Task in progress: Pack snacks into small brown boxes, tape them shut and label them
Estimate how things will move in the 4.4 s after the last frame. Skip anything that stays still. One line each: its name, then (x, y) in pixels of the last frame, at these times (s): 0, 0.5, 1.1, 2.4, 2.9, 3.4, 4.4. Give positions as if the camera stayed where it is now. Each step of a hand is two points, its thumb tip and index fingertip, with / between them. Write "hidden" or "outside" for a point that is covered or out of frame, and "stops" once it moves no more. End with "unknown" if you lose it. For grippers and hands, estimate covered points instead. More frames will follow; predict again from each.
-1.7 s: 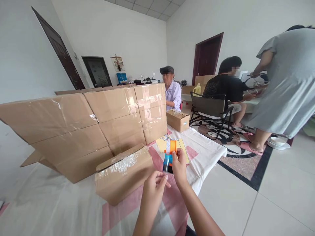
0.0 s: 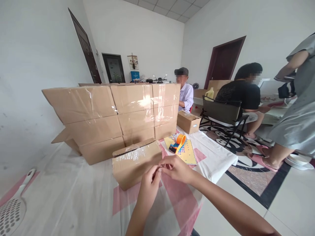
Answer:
small brown cardboard box: (136, 163) (136, 163) (136, 163) (136, 163) (139, 160) (138, 155) (135, 153)
yellow sheet of blue labels: (187, 153) (187, 153) (187, 153) (187, 153) (187, 153) (187, 153) (171, 185)
strip of clear tape: (161, 167) (157, 167) (149, 161) (139, 150) (139, 148) (136, 147) (136, 147)
left hand: (162, 168)/(164, 173) (158, 168)/(160, 172) (149, 164)/(149, 173) (140, 162)/(142, 157) (148, 163)/(148, 153) (147, 160)/(146, 151) (166, 175)/(159, 160)
right hand: (159, 168)/(157, 170) (159, 164)/(158, 169) (152, 163)/(152, 166) (140, 138)/(142, 141) (141, 144)/(139, 133) (188, 144)/(191, 142) (177, 167)/(175, 175)

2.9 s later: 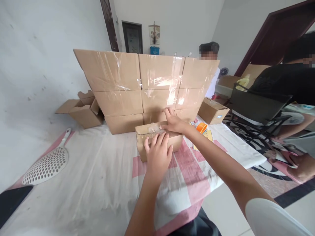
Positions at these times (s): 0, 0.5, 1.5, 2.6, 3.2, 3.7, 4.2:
small brown cardboard box: (158, 139) (158, 135) (155, 132) stops
yellow sheet of blue labels: (206, 138) (206, 138) (197, 169) (210, 157) (207, 149) (208, 153) (217, 142)
small blue and white label sticker: hidden hidden (183, 149) (165, 145) (162, 143) (149, 148) (172, 148)
left hand: (169, 144)/(170, 134) (167, 141)/(167, 132) (190, 160)/(184, 143) (164, 148)/(165, 145) (163, 141)/(155, 132) (147, 147)/(148, 136) (168, 149)/(166, 143)
right hand: (161, 125)/(161, 114) (210, 135)/(213, 133) (203, 155)/(199, 161) (209, 141)/(209, 142) (206, 133)/(209, 131) (199, 139)/(203, 131) (179, 151)/(176, 149)

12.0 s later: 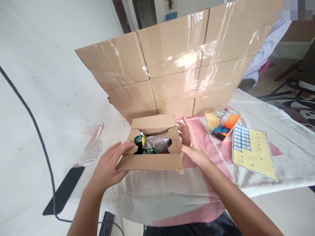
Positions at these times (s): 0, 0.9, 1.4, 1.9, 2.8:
small brown cardboard box: (153, 146) (156, 146) (156, 146) (159, 140) (159, 140)
orange and blue tape dispenser: (226, 126) (226, 126) (226, 126) (221, 128) (234, 132)
left hand: (131, 164)/(132, 142) (134, 144)/(138, 127) (161, 154)/(158, 139) (179, 155)/(181, 152) (222, 159)/(214, 151)
right hand: (178, 142)/(183, 115) (180, 139)/(172, 137) (178, 138)/(171, 134) (225, 121)/(226, 126) (246, 128)/(243, 133)

